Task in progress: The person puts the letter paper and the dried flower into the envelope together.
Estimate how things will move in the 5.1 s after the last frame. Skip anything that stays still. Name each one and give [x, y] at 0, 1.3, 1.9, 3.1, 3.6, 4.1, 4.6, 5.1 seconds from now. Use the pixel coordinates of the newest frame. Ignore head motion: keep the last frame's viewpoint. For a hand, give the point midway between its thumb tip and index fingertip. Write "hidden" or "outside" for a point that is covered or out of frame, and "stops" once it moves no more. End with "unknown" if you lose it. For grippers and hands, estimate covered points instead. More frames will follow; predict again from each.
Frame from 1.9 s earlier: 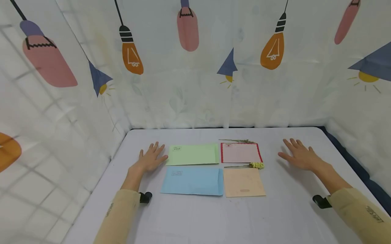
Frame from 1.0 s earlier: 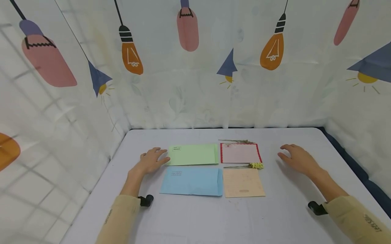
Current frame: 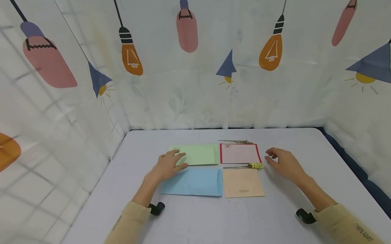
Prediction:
left hand: [180, 160] [202, 178] [202, 186] [201, 185] [197, 185] stops
right hand: [262, 157] [233, 171] [219, 176] [209, 179] [211, 179] [224, 179] [241, 176] [250, 177]

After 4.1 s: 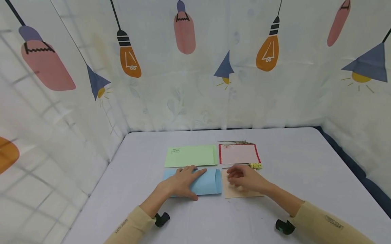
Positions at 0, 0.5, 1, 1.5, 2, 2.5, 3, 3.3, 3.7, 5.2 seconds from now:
peach letter paper: [241, 188] [241, 188] [241, 188] [241, 183] [240, 183] [239, 182] [234, 177] [230, 180] [230, 182] [224, 182]
right hand: [223, 179] [240, 176] [248, 177] [249, 178] [250, 178] [250, 170] [248, 169] [245, 171] [244, 174] [233, 171]

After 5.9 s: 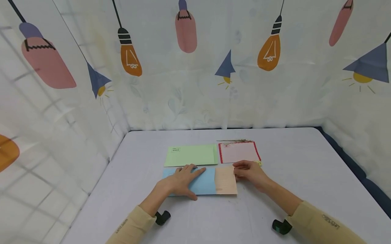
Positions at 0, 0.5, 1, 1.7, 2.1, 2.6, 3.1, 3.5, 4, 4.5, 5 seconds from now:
yellow dried flower: [259, 163] [259, 163] [259, 163] [259, 163] [259, 163] [259, 163] [259, 163] [259, 163] [246, 164] [246, 168] [246, 170]
right hand: [228, 170] [225, 171] [222, 171] [218, 171] [215, 172] [221, 175] [237, 170] [247, 164] [254, 161] [252, 166] [252, 170]

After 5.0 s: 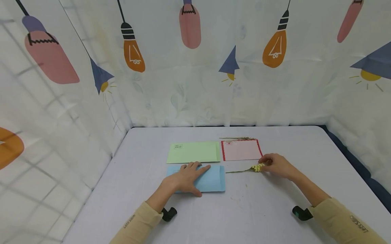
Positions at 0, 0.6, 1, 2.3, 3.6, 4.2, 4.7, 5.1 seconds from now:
yellow dried flower: [252, 169] [252, 169] [252, 169] [246, 174] [239, 174] [232, 174] [228, 176] [225, 176]
right hand: [255, 168] [256, 169] [257, 170] [252, 173] [243, 174] [235, 175] [229, 174] [225, 174]

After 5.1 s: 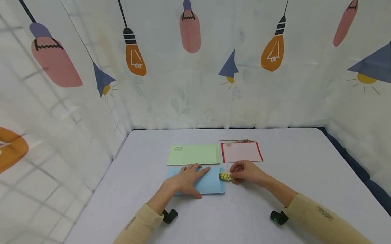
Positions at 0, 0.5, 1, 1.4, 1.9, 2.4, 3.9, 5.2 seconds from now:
right hand: [225, 176] [220, 175] [218, 177] [217, 177] [216, 176] [219, 174] [213, 153] [217, 154]

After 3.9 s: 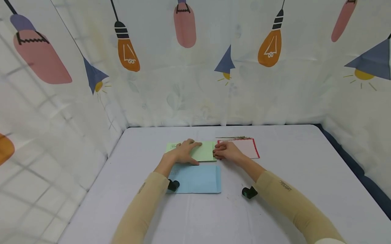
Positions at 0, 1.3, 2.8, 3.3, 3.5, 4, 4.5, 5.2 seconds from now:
red-bordered pink letter paper: [241, 148] [241, 148] [237, 149] [238, 152] [238, 152] [240, 151] [235, 149] [232, 153]
right hand: [209, 151] [213, 152] [248, 143] [248, 146] [250, 145] [254, 142] [250, 142] [245, 148]

